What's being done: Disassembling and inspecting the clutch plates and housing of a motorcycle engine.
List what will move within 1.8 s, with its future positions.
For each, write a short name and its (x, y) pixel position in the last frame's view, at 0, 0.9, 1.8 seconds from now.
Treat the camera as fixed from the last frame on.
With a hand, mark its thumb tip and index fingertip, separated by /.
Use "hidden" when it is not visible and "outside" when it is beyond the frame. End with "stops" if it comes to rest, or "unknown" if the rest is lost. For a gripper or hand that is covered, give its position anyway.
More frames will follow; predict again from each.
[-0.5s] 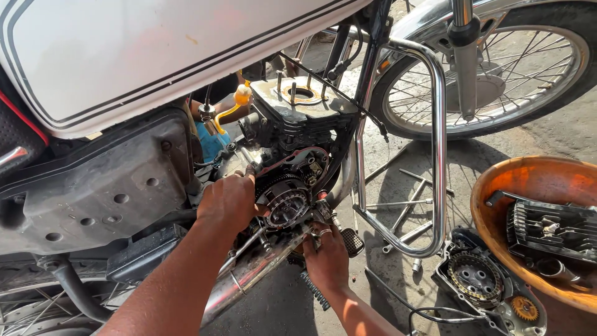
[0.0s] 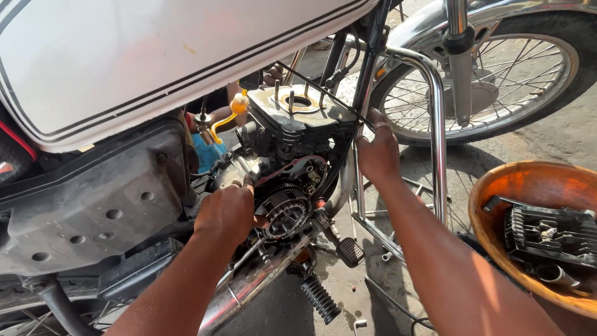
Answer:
long thin black rod tool: (326, 92) (298, 139) (304, 141)
left hand: (266, 226)/(242, 206) (271, 230)/(239, 209) (277, 218)/(252, 200)
right hand: (360, 137)/(377, 112) (317, 189)/(317, 177) (413, 167)/(414, 141)

